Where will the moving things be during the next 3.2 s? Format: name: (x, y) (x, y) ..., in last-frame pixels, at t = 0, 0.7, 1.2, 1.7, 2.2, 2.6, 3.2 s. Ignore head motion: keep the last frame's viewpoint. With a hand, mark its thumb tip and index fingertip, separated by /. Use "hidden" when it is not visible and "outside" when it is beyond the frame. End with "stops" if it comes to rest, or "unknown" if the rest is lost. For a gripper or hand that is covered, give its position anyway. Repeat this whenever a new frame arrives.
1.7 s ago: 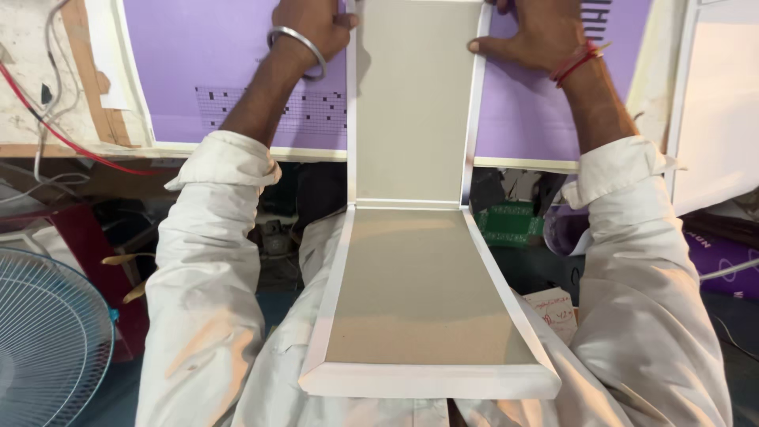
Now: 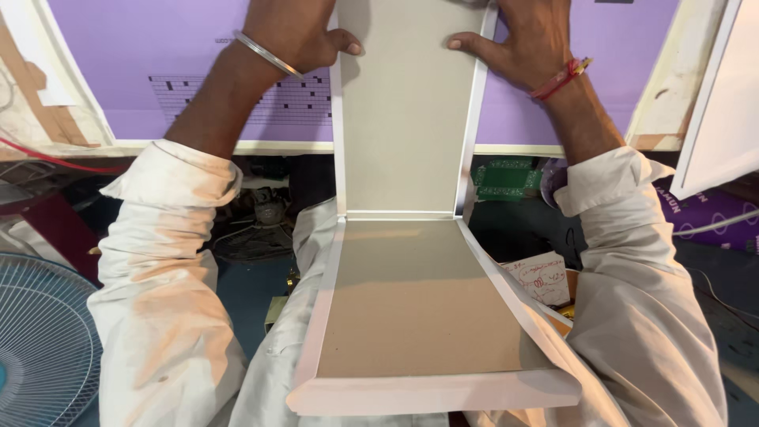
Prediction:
book cover with two grey board panels: (400, 217) (404, 212) (407, 222) (437, 224) (412, 148) outside (447, 132)
left hand: (359, 46)/(333, 4) (461, 68)/outside (370, 91)/(340, 29) (365, 208)/(379, 196) (342, 136)/(334, 104) (386, 25)/outside (396, 232)/(408, 205)
right hand: (462, 50)/(478, 5) (467, 59)/(476, 4) (486, 65)/(513, 11) (536, 53)/(563, 26) (652, 49)/(684, 23) (633, 165)/(631, 147) (675, 138)/(695, 119)

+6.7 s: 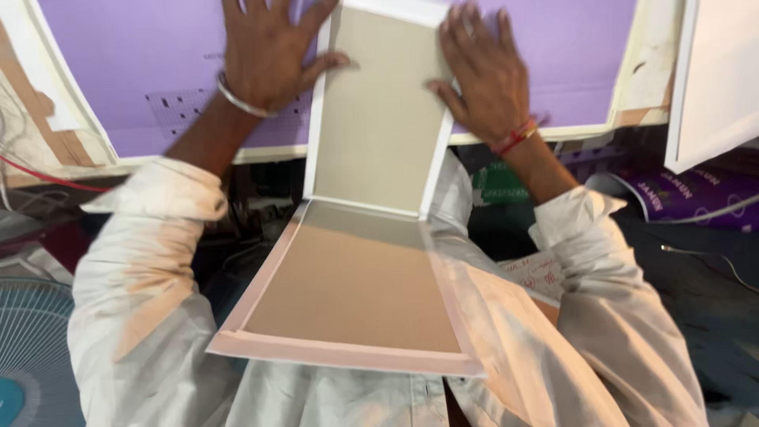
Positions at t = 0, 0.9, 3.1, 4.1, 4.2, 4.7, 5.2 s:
book cover with two grey board panels: (366, 209) (352, 222) hidden hidden hidden hidden hidden
book cover with one white and one grey panel: (721, 71) (721, 71) (366, 75) (388, 95) (385, 89) (381, 95) (374, 105)
right hand: (426, 78)/(443, 22) (427, 127)/(443, 76) (482, 36)/outside (490, 108)/(491, 5) (490, 105)/(492, 5) (492, 94)/(494, 9) (485, 112)/(511, 18)

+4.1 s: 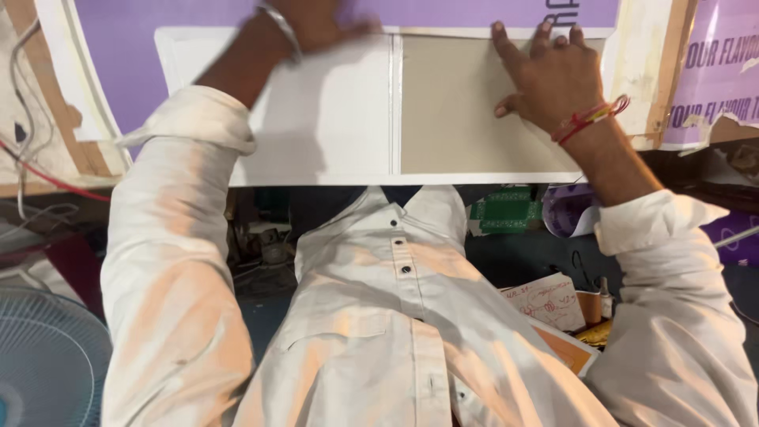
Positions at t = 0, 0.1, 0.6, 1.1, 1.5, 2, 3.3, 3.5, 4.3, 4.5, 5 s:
book cover with one white and one grey panel: (396, 104) (395, 98) (398, 103) (384, 114) (382, 109) (382, 114) (391, 82) (343, 104) (363, 118) (350, 124) (328, 127)
right hand: (496, 115)/(496, 18) (496, 111)/(497, 18) (497, 101)/(499, 22) (491, 118)/(515, 30) (493, 110)/(512, 13) (500, 75)/(556, 17) (416, 138)/(436, 107) (347, 225)/(337, 209) (450, 94)/(459, 43) (455, 114)/(468, 48) (472, 128)/(490, 33)

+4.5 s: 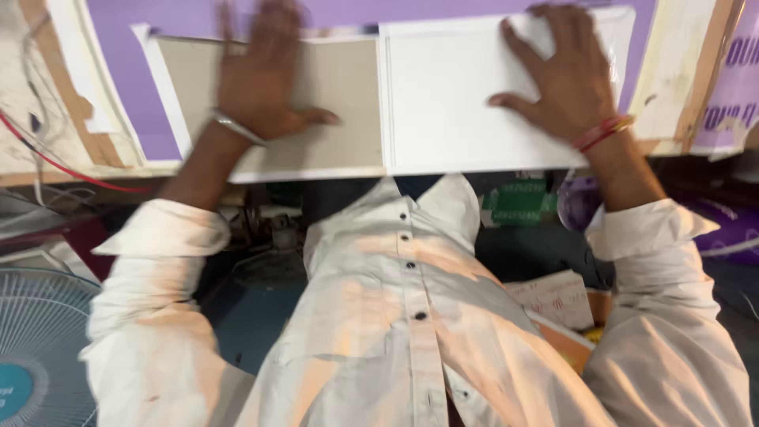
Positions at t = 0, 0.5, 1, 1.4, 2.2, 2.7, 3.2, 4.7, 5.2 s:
book cover with one white and one grey panel: (384, 101) (366, 98) (374, 98) (378, 102) (385, 92) (376, 102) (350, 116) (385, 190) (390, 202)
left hand: (337, 116)/(293, 16) (269, 143)/(200, 37) (307, 121)/(281, 3) (354, 93)/(342, 24) (303, 73)/(227, 6) (268, 172)/(296, 187) (251, 169)/(264, 172) (307, 8)/(286, 4) (316, 17)/(299, 0)
right hand: (489, 102)/(512, 32) (504, 119)/(536, 19) (490, 125)/(504, 2) (486, 125)/(493, 19) (532, 82)/(603, 15) (368, 190)/(357, 114) (350, 191)/(327, 183) (438, 23)/outside (437, 14)/outside

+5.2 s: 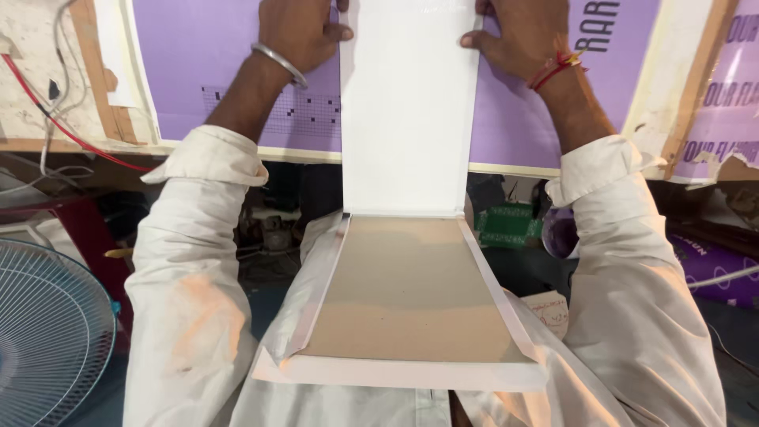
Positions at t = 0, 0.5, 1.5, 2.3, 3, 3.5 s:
book cover with one white and one grey panel: (403, 213) (405, 213) (404, 222) (388, 224) (446, 27) (439, 141)
left hand: (351, 32)/(337, 16) (353, 34)/(332, 15) (398, 93)/(357, 2) (324, 243)/(335, 214) (396, 88)/(372, 60) (391, 247)/(412, 218)

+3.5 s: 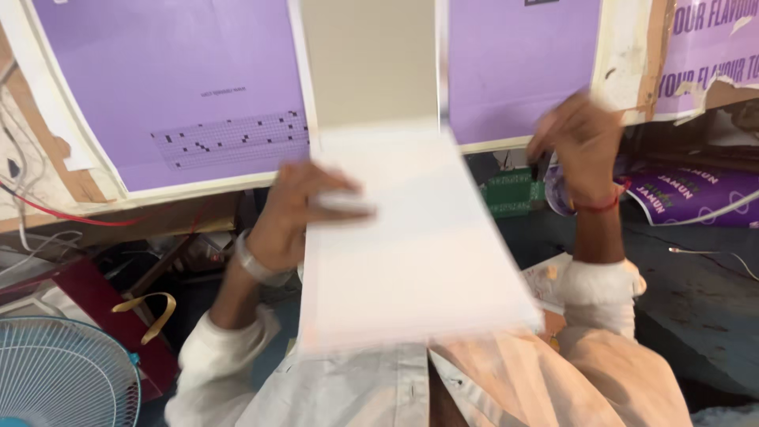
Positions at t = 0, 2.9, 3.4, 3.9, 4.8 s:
book cover with one white and one grey panel: (379, 130) (407, 225) (406, 227) (385, 146) hidden
left hand: (357, 247)/(371, 213) (332, 74)/(315, 47) (390, 74)/(351, 22) (327, 117)/(300, 78) outside
right hand: (531, 137)/(538, 131) (426, 51)/(438, 41) (433, 81)/(429, 41) (429, 91)/(431, 52) (513, 95)/(516, 83)

